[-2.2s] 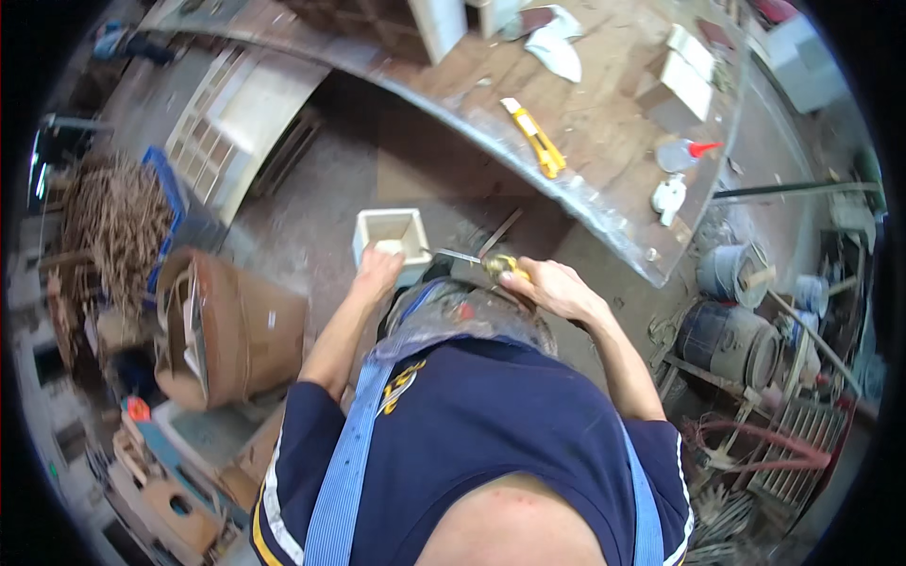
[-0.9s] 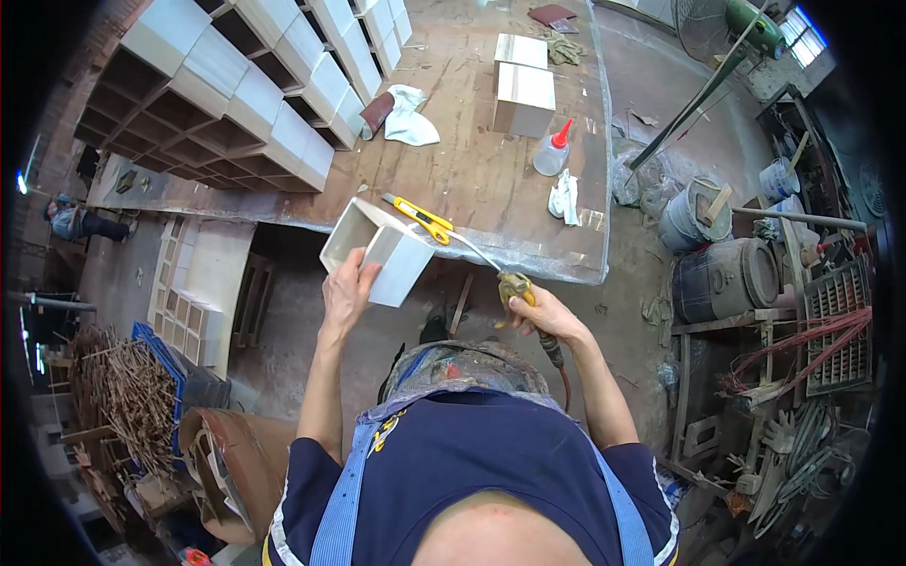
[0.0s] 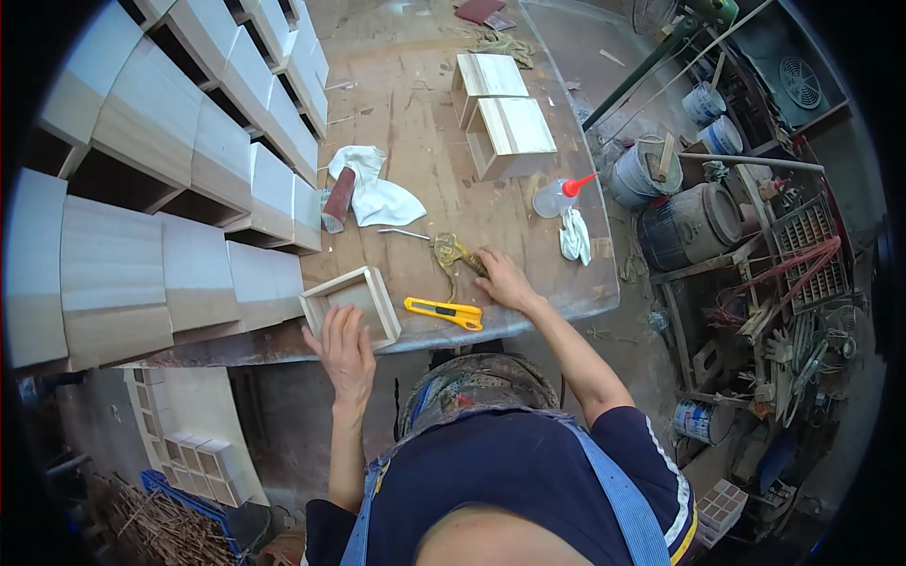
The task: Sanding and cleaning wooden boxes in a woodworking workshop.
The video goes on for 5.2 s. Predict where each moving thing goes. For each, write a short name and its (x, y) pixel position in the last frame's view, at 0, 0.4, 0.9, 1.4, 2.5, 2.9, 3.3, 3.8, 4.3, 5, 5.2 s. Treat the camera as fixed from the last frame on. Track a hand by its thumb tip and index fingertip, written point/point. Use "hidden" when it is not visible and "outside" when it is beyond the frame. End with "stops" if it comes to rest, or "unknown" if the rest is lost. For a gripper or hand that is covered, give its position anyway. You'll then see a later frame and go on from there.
open wooden box: (488, 79) (488, 79) (488, 78) (501, 61) (451, 74) stops
wooden box with a dark stripe: (511, 136) (511, 136) (511, 136) (511, 136) (485, 117) (449, 149) (449, 183) (444, 203) (456, 212) (460, 218) (464, 237)
left hand: (365, 331)/(356, 311) (452, 181)/(447, 159) (465, 94)/(460, 89) (454, 82)/(459, 80) (466, 134)/(465, 130) (422, 178)/(422, 160) (445, 238)/(425, 198) (449, 278)/(439, 257) (451, 288)/(436, 259) (451, 286)/(438, 251) (451, 277)/(438, 246)
right hand: (480, 283)/(479, 253) (496, 293)/(490, 270) (491, 299)/(486, 277) (495, 301)/(487, 282) (499, 288)/(492, 271) (515, 200)/(523, 166) (485, 222)/(509, 162) (479, 217)/(493, 168) (503, 228)/(519, 190) (513, 259)/(516, 231) (513, 250)/(513, 228)

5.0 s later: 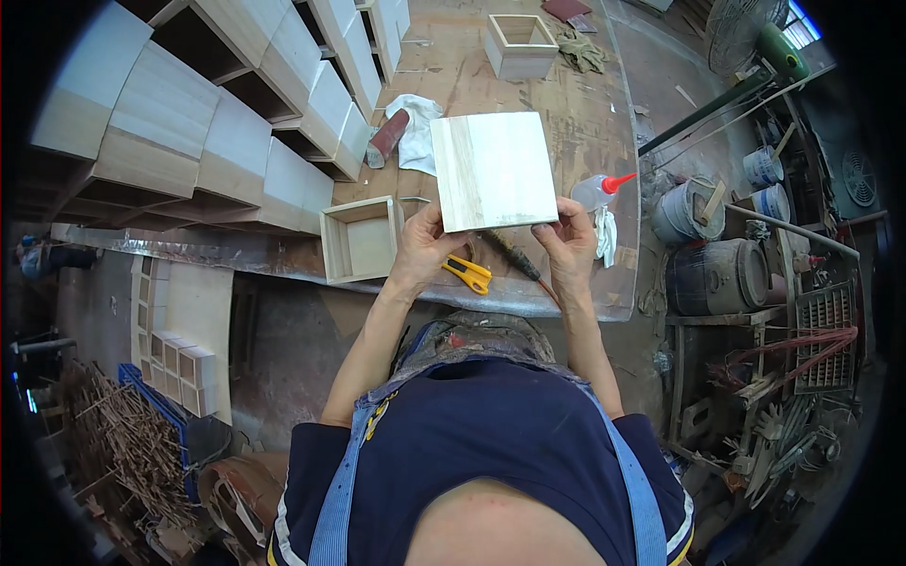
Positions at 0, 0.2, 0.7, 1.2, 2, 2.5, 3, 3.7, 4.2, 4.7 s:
wooden box with a dark stripe: (494, 171) (494, 190) (457, 194) (485, 207) (501, 194) (510, 193) (522, 194) (386, 125) (350, 169) (397, 141)
left hand: (469, 237)/(466, 201) (471, 225)/(467, 195) (397, 180)/(417, 170) (409, 179)/(447, 171) (464, 170)/(477, 164) (472, 168)/(485, 162) (489, 169)/(498, 163) (359, 160)/(341, 124) (347, 217)/(324, 184) (389, 185)/(372, 151)
right hand: (536, 225)/(545, 200) (538, 218)/(543, 198) (525, 239)/(524, 207) (534, 214)/(533, 202) (525, 229)/(544, 193) (528, 242)/(553, 195) (533, 237)/(564, 197) (475, 213)/(468, 194) (388, 191)/(377, 151) (480, 113)/(472, 105)

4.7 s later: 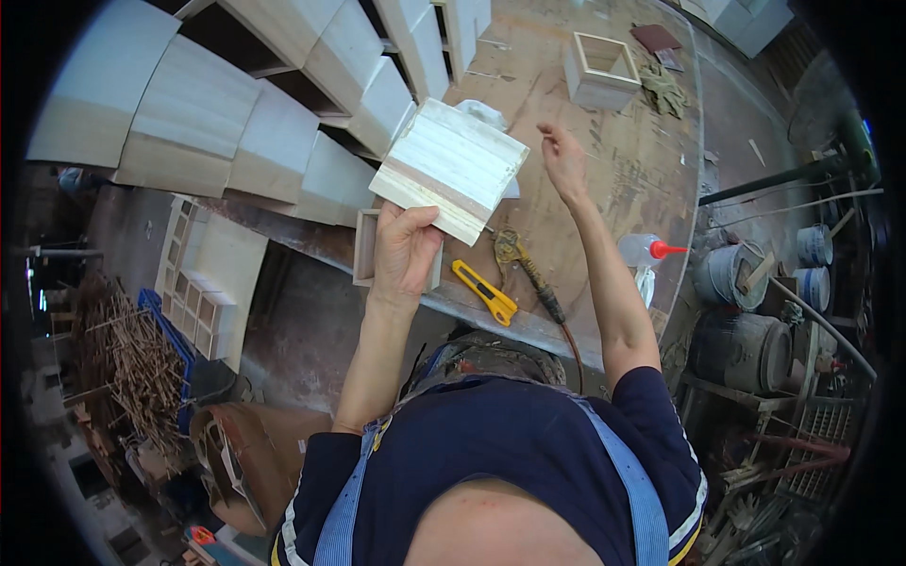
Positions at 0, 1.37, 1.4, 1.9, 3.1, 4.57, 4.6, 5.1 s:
wooden box with a dark stripe: (449, 170) (448, 176) (463, 174) (525, 120) (494, 142) (516, 114) (516, 114) (532, 134)
worn curled sandpaper piece: hidden (592, 172) (598, 181) (647, 178) (599, 134) stops
red sandpaper sheet with blue-printed back: (654, 38) (654, 38) (654, 38) (654, 38) (658, 38) (608, 240) (606, 238) (601, 150)
white cloth rag: (488, 123) (534, 169) (545, 175) (545, 198) stops
left hand: (434, 209)/(425, 165) (424, 204)/(412, 165) (439, 203)/(427, 162) (512, 132)/(504, 109) (453, 164)/(442, 165) (572, 226)/(573, 180) (565, 214)/(565, 167) (534, 155)/(542, 134)
right hand: (549, 138)/(543, 128) (591, 169)/(596, 160) (600, 177)/(607, 168) (617, 202)/(632, 183) (651, 52)/(674, 57) (620, 233)/(610, 218) (622, 227)/(613, 214) (598, 172)/(591, 133)

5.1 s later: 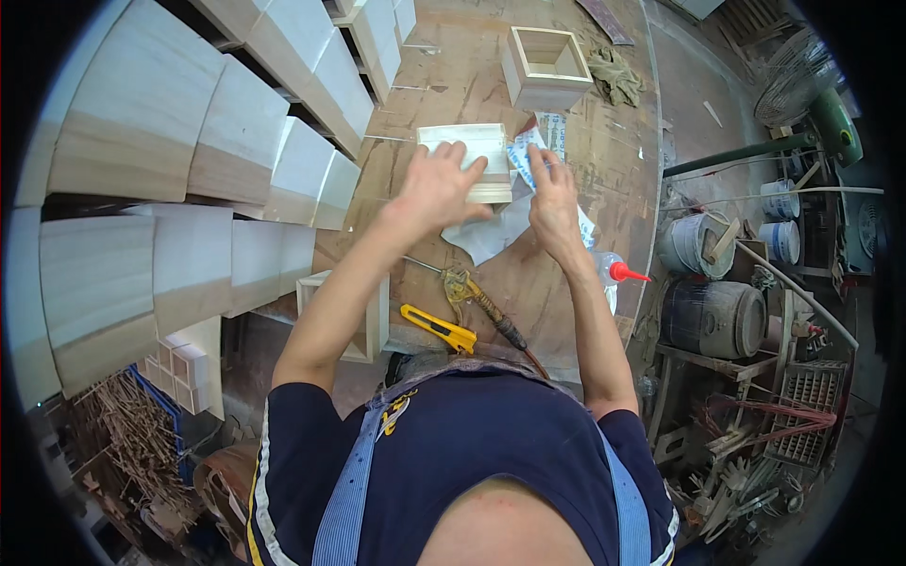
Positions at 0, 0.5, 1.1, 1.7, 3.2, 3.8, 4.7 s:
red sandpaper sheet with blue-printed back: (545, 177) (541, 182) (541, 144) (543, 194) (523, 185) (614, 185) (541, 139)
left hand: (470, 183)/(476, 156) (452, 122)/(442, 133) (455, 117)/(445, 127) (452, 120)/(442, 133) (451, 117)/(442, 127) (449, 119)/(438, 126) (480, 201)/(488, 176)
right hand: (544, 191)/(532, 150) (517, 191)/(505, 156) (515, 148)/(499, 119) (527, 202)/(509, 171) (495, 209)/(465, 186) (582, 173)/(557, 144) (512, 141)/(495, 117)

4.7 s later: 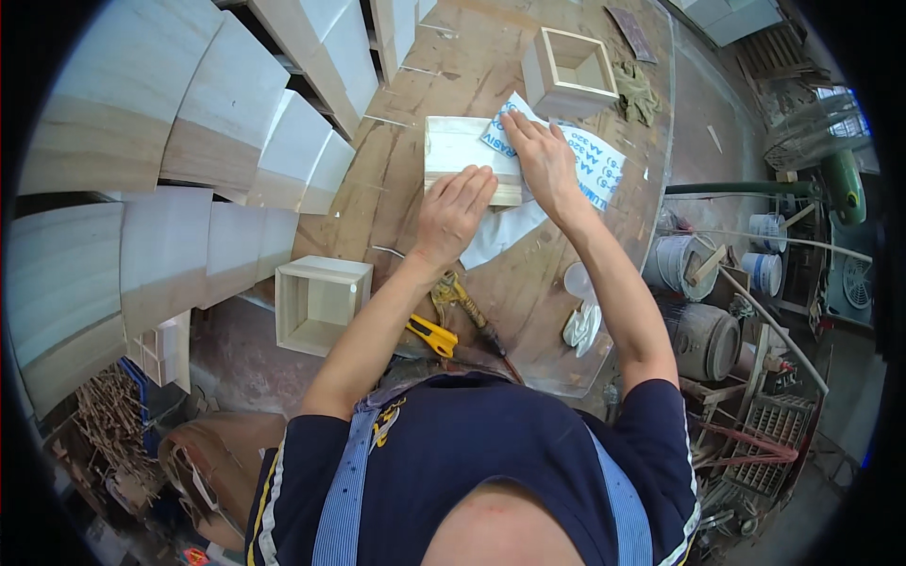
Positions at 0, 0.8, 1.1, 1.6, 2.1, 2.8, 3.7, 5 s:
wooden box with a dark stripe: (471, 160) (478, 158) (476, 166) (481, 167) (450, 171) (453, 172) (452, 171) (456, 154)
red sandpaper sheet with blue-printed back: (555, 149) (555, 149) (628, 232) (568, 170) (553, 181) (544, 159) (534, 138) (625, 234)
left hand: (481, 204)/(493, 179) (482, 199)/(497, 180) (472, 198)/(488, 184) (461, 176)/(461, 154) (436, 132)/(434, 123) (439, 133)/(435, 124) (440, 131)/(435, 127) (443, 210)/(441, 183)
right hand: (522, 145)/(510, 117) (521, 141)/(510, 112) (583, 209)/(562, 178) (563, 179)/(528, 135) (534, 189)/(507, 159) (520, 170)/(494, 144) (501, 145)/(481, 127) (617, 229)/(593, 195)

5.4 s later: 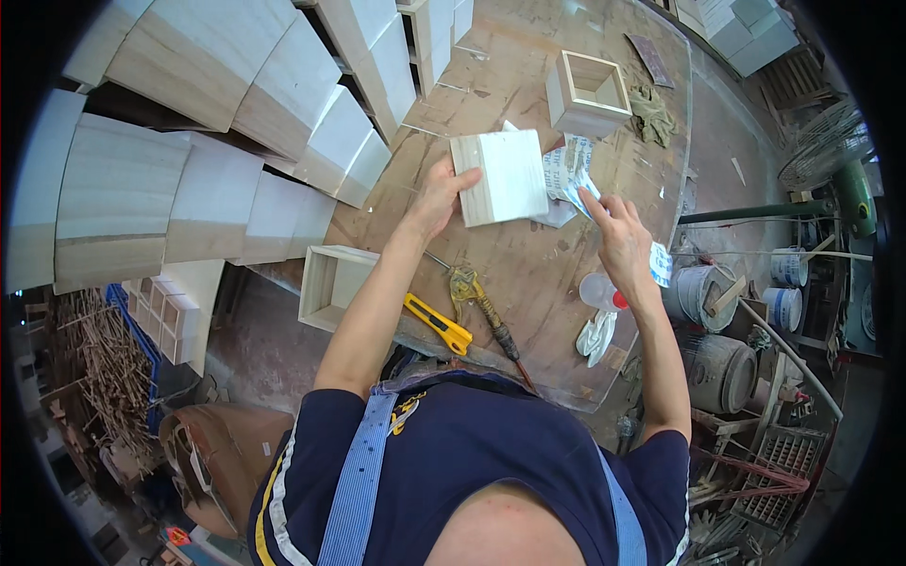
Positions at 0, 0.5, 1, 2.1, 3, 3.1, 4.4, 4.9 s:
wooden box with a dark stripe: (498, 177) (494, 198) (496, 196) (477, 179) (465, 205) (466, 203) (469, 213) (472, 216)
red sandpaper sheet with blue-printed back: (623, 229) (535, 159) (540, 166) (561, 207) (558, 204) (559, 204) (543, 220) (544, 209)
left hand: (478, 167)/(481, 150) (476, 205)/(465, 188) (474, 203)/(464, 189) (475, 235)/(472, 229) (493, 226)/(494, 193) (497, 222)/(497, 187) (450, 168)/(442, 177) (452, 171)/(444, 180)
right hand: (609, 226)/(584, 193) (511, 172)/(484, 157) (521, 180)/(484, 161) (552, 225)/(518, 201) (561, 230)/(563, 192) (561, 231)/(563, 194) (525, 223)/(508, 194) (526, 215)/(506, 185)

